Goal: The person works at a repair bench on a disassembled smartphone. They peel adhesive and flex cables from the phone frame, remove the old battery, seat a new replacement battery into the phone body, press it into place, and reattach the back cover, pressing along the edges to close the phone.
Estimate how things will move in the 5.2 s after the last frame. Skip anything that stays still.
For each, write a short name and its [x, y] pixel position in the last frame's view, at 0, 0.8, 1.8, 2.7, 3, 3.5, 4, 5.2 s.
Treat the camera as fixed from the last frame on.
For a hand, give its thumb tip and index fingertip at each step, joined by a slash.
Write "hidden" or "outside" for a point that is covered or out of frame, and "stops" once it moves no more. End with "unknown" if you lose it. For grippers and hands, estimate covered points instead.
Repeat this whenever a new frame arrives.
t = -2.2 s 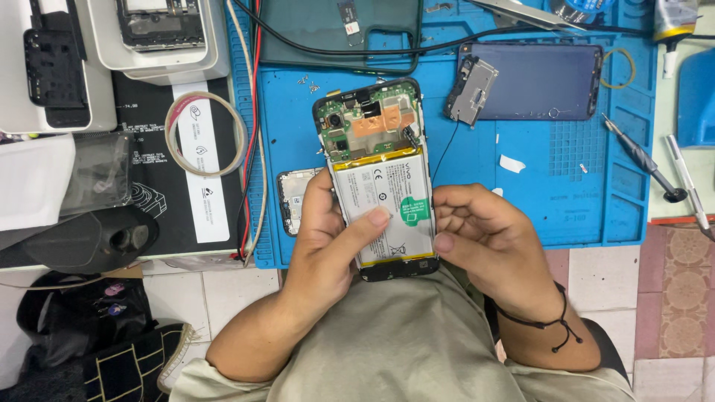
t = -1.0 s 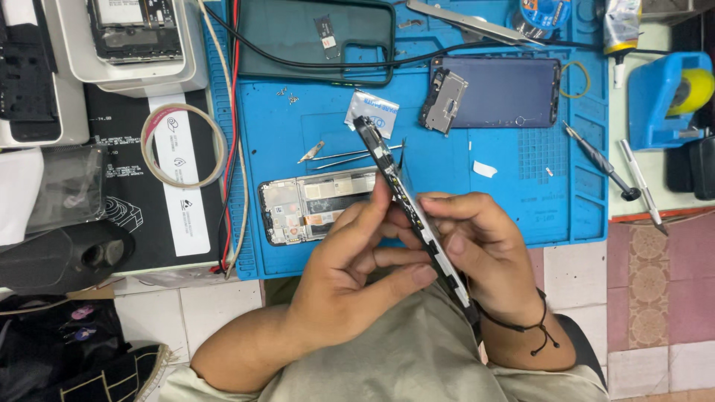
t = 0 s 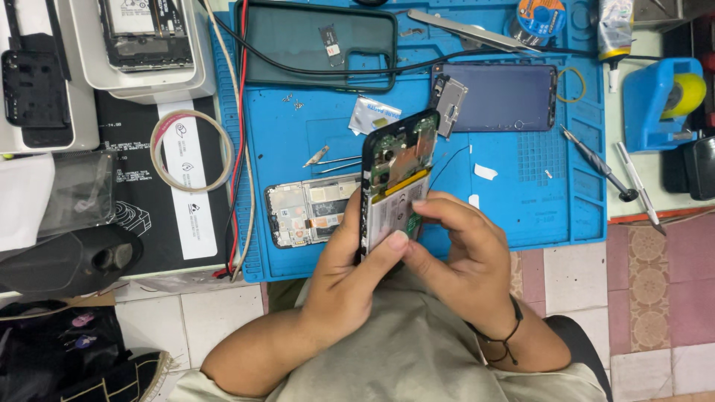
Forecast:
opened black smartphone body: [397, 188] [399, 203] [328, 189] [284, 225] [237, 236] [248, 233] [265, 214] [260, 260]
white phone battery with yellow edges: [395, 212] [398, 233] [690, 249] [513, 228] [495, 221] [492, 214] [491, 221] [499, 226]
left hand: [400, 241]/[383, 173] [376, 246]/[378, 192] [322, 223]/[325, 167] [264, 272]/[272, 203] [222, 284]/[243, 213] [245, 280]/[242, 213] [259, 255]/[256, 194] [255, 302]/[270, 238]
right hand: [403, 247]/[421, 202] [401, 237]/[421, 198] outside/[654, 148] [508, 196]/[506, 168] [478, 223]/[487, 192] [502, 237]/[491, 218] [499, 231]/[504, 213] [508, 259]/[501, 189]

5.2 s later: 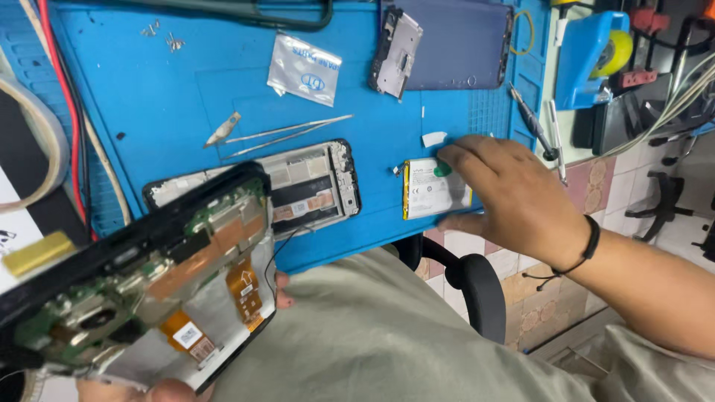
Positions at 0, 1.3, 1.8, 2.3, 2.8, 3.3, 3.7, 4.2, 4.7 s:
opened black smartphone body: [156, 293] [241, 258] [292, 225] [269, 239] [251, 260] [223, 273] [215, 266] [205, 272] [214, 258]
white phone battery with yellow edges: [438, 186] [438, 186] [450, 171] [439, 173] [437, 169] [440, 170] [433, 173] stops
left hand: [164, 364]/[163, 250] [235, 348]/[241, 250] [282, 310]/[282, 230] [252, 321]/[255, 231] [237, 334]/[243, 246] [217, 335]/[226, 241] [216, 336]/[213, 231] [209, 339]/[211, 236] [211, 332]/[200, 224]
right hand: [446, 224]/[443, 153] [437, 229]/[435, 190] [455, 171]/[450, 140] [441, 177]/[433, 143] [430, 182]/[435, 141] [445, 188]/[422, 140] [451, 179]/[419, 139] [420, 176]/[430, 137] [436, 171]/[439, 150]

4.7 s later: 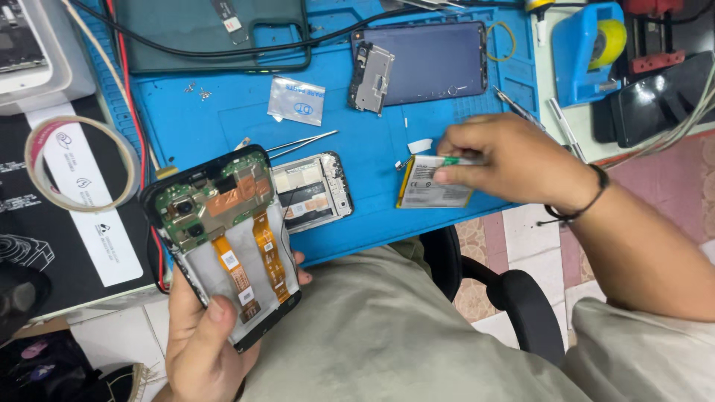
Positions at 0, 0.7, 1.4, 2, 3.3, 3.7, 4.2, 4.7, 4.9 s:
opened black smartphone body: [227, 246] [292, 172] [301, 170] [251, 192] [221, 199] [236, 213] [282, 164] [283, 163] [282, 158]
white phone battery with yellow edges: [438, 182] [376, 198] [347, 223] [401, 206] [441, 197] [447, 194] [342, 183] [302, 195] [297, 188]
left hand: [216, 299]/[222, 222] [280, 208]/[266, 144] [316, 236]/[284, 165] [266, 247]/[230, 171] [224, 274]/[182, 185] [234, 277]/[214, 185] [255, 206]/[265, 147] [298, 204]/[264, 142] [293, 200]/[254, 137]
right hand: [440, 179]/[444, 160] [404, 198]/[398, 172] [385, 223]/[358, 195] [430, 195]/[409, 168] [450, 225]/[437, 174] [453, 219]/[450, 160] [370, 204]/[364, 175] [325, 207]/[336, 166] [320, 201]/[336, 158]

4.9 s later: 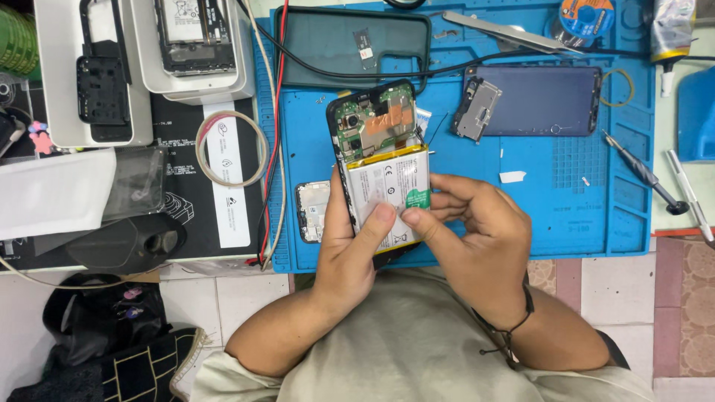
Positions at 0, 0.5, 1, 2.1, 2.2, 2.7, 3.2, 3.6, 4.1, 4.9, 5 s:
opened black smartphone body: [382, 170] [369, 171] [357, 175] [437, 220] [437, 219] [443, 225] [448, 230] [459, 237] [464, 234] [439, 224] [432, 221]
white phone battery with yellow edges: [390, 199] [376, 198] [365, 204] [424, 247] [423, 245] [423, 251] [428, 255] [437, 259] [441, 256] [428, 251] [425, 250]
left hand: [385, 209]/[360, 149] [377, 207]/[352, 149] [361, 212]/[336, 149] [430, 256]/[423, 205] [432, 256]/[423, 203] [434, 264]/[430, 210] [437, 263]/[439, 212] [451, 269]/[455, 231] [452, 268]/[450, 221] [433, 252]/[433, 206] [427, 250]/[427, 203]
right hand: [408, 214]/[431, 178] [390, 220]/[415, 174] [408, 249]/[411, 207] [465, 223]/[466, 191] [461, 222]/[465, 193] [461, 236]/[465, 204] [464, 247]/[463, 212] [477, 251]/[479, 226] [472, 242]/[483, 216] [455, 227]/[450, 188] [459, 242]/[449, 186]

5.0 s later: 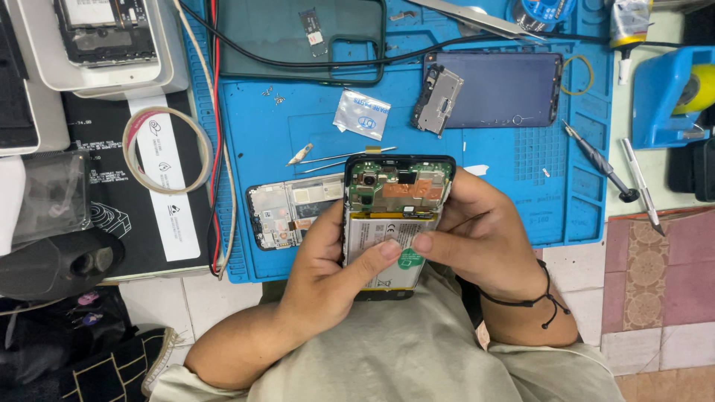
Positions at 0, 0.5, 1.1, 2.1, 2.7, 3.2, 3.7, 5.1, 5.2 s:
opened black smartphone body: [393, 221] [388, 221] [397, 218] [406, 183] [412, 183] [392, 179] [393, 173] [394, 180] [394, 180]
white phone battery with yellow edges: [388, 251] [384, 253] [392, 248] [401, 211] [404, 212] hidden hidden hidden hidden
left hand: [389, 252]/[388, 201] [384, 254]/[382, 208] [397, 264]/[412, 215] [391, 245]/[383, 206] [397, 250]/[387, 205] [405, 280]/[381, 164] [423, 279]/[395, 180] [425, 286]/[394, 201] [425, 287]/[394, 204]
right hand: [421, 241]/[409, 184] [425, 230]/[409, 200] [431, 214]/[412, 184] [423, 202]/[424, 188] [427, 192]/[418, 157] [429, 197]/[465, 151] [427, 219]/[431, 201] [429, 230]/[434, 219] [429, 231]/[434, 220]

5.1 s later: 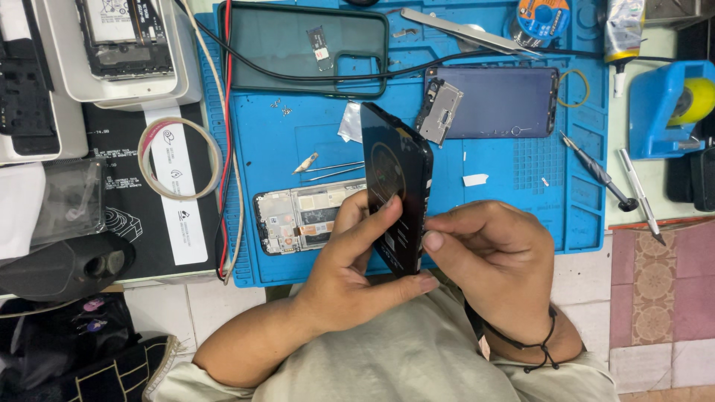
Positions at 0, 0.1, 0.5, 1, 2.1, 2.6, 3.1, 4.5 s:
opened black smartphone body: [398, 188] [398, 188] [397, 188] [399, 193] [408, 199] [413, 201] [429, 192] [438, 191]
left hand: [427, 292]/[397, 207] [427, 293]/[397, 210] [427, 292]/[399, 210] [429, 290]/[400, 214] [431, 292]/[408, 218] [433, 293]/[411, 220] [443, 291]/[423, 218] [445, 293]/[429, 221]
right hand: [431, 237]/[436, 226] [431, 238]/[436, 227] [432, 237]/[437, 227] [432, 240]/[437, 229] [440, 245]/[446, 235] [445, 243]/[450, 235] [461, 239]/[469, 235] [470, 238]/[479, 237]

